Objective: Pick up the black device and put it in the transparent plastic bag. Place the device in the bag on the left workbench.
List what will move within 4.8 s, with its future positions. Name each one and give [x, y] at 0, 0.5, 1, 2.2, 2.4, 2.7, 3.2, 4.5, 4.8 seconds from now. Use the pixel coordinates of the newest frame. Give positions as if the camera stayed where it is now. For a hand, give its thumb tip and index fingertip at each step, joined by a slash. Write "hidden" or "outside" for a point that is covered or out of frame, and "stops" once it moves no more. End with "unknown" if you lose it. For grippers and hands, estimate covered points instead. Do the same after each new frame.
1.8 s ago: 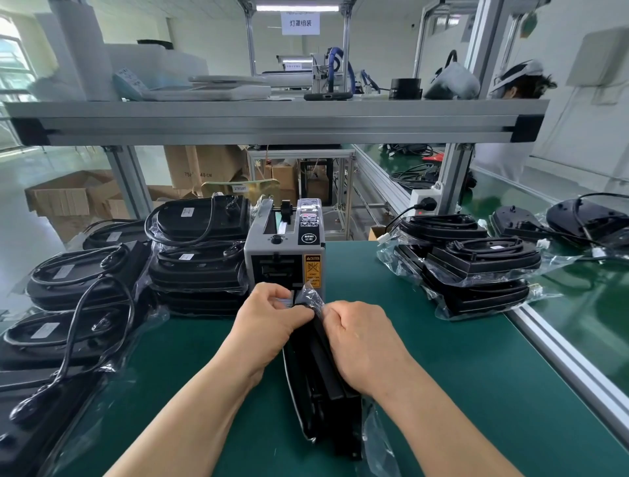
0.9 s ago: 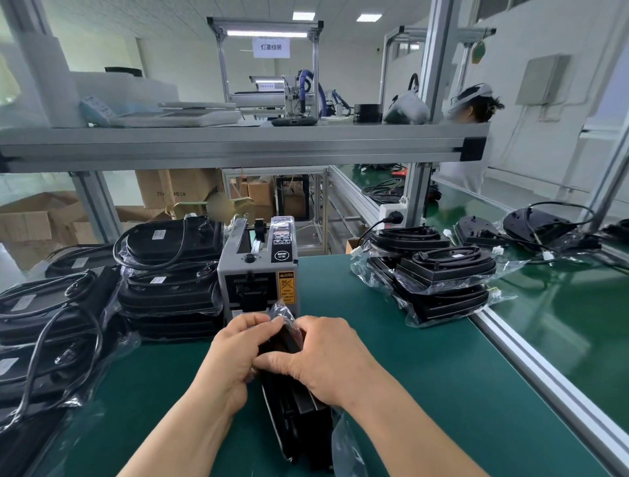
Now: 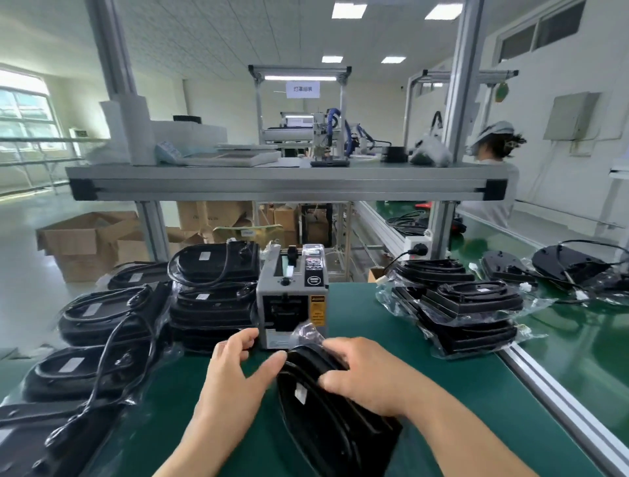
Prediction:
black device in clear plastic wrap: [334, 413] [208, 384] [88, 264] [119, 273] stops
black device in clear plastic wrap: [475, 300] [475, 300] [475, 300] [475, 300] [475, 300] [475, 300] [483, 301] [366, 418] [368, 410]
left hand: [279, 352]/[260, 330] [148, 349]/[171, 327] [51, 254]/[47, 268] [98, 232]/[95, 246] [192, 263]/[195, 252] [403, 342]/[392, 299] [477, 336]/[470, 274] [347, 359]/[385, 326] [351, 384]/[348, 360]
right hand: [321, 378]/[312, 368] [285, 299]/[251, 304] [213, 379]/[201, 391] [139, 302]/[153, 270] [217, 339]/[221, 310] [411, 359]/[409, 336] [504, 310]/[507, 317] [342, 411]/[338, 341] [356, 410]/[360, 346]

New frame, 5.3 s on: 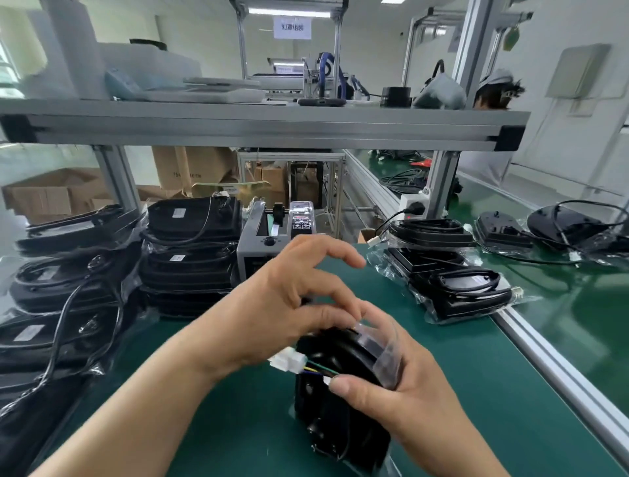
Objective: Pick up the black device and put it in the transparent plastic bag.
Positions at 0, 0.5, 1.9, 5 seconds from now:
black device in clear plastic wrap: [346, 393] [360, 362] [352, 362] hidden
left hand: [355, 317]/[359, 316] [219, 245]/[230, 240] [345, 311]/[330, 319] unknown
right hand: [328, 398]/[336, 311] [331, 363]/[358, 293] [320, 376]/[332, 318] unknown

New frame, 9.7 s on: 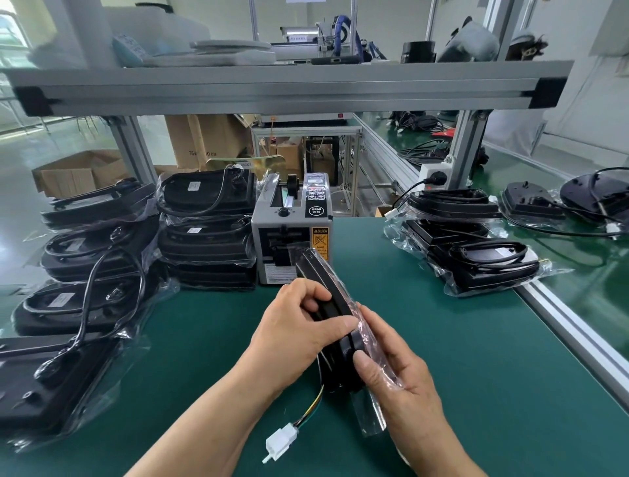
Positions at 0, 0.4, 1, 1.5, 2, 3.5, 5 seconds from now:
black device in clear plastic wrap: [336, 323] [335, 321] [341, 323] [358, 335] [354, 335] [349, 337] [369, 326]
left hand: [359, 322]/[333, 298] [347, 310]/[331, 296] [355, 333]/[340, 307] [283, 248]/[284, 253] [295, 237]/[293, 240] [332, 259]/[328, 266] [327, 271]/[323, 243]
right hand: [352, 355]/[353, 307] [398, 324]/[354, 312] [310, 271]/[316, 273] [329, 288]/[330, 270] [319, 290]/[324, 268] [318, 291]/[322, 273] [351, 279]/[360, 246]

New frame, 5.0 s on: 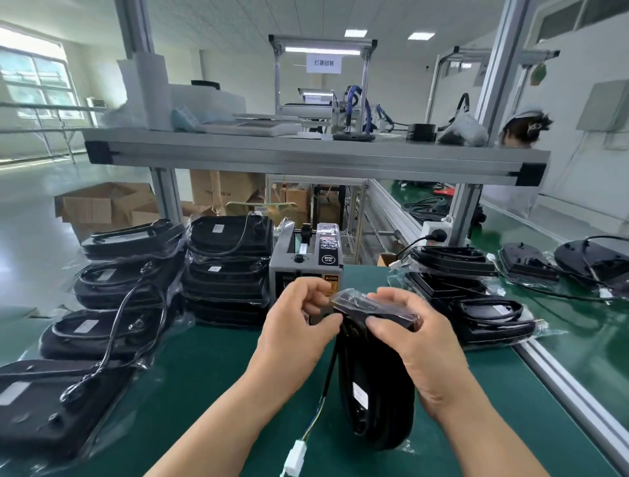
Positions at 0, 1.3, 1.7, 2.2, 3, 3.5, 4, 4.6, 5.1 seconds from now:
black device in clear plastic wrap: [375, 372] [374, 371] [380, 374] [371, 381] [370, 381] [366, 381] [363, 382] [362, 380] [370, 371]
left hand: [339, 317]/[337, 292] [298, 285]/[298, 288] [308, 283]/[301, 288] [373, 339]/[368, 345] [376, 344]/[364, 346] [362, 344]/[358, 352] [361, 344]/[356, 352] [366, 333]/[333, 310] [386, 352]/[372, 319]
right hand: [361, 326]/[370, 297] [423, 315]/[382, 299] [434, 318]/[386, 304] [427, 336]/[382, 319] [426, 343]/[379, 318] [417, 344]/[377, 324] [414, 344]/[376, 322] [411, 345]/[373, 317] [428, 359]/[389, 322]

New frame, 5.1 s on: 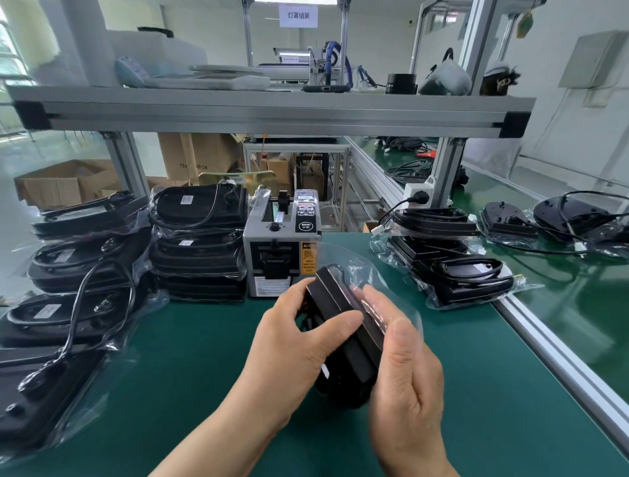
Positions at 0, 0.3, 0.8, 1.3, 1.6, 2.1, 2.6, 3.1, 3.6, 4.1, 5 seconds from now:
black device in clear plastic wrap: [346, 336] [320, 340] [322, 341] [318, 341] [320, 339] [326, 338] [331, 344] [327, 345] stops
left hand: [362, 316]/[348, 283] [342, 355]/[327, 285] [351, 392]/[317, 296] [262, 268]/[266, 273] [277, 254]/[280, 262] [293, 262]/[288, 269] [347, 328]/[349, 338] [343, 334]/[343, 343] [347, 339]/[339, 345] [346, 343]/[322, 326] [345, 336]/[317, 321]
right hand: [404, 320]/[365, 285] [337, 382]/[346, 311] [388, 324]/[353, 307] [334, 349]/[336, 311] [344, 353]/[342, 310] [348, 341]/[348, 312] [366, 330]/[347, 314] [361, 337]/[340, 313] [361, 337]/[338, 315] [358, 339]/[338, 314] [303, 288]/[308, 287]

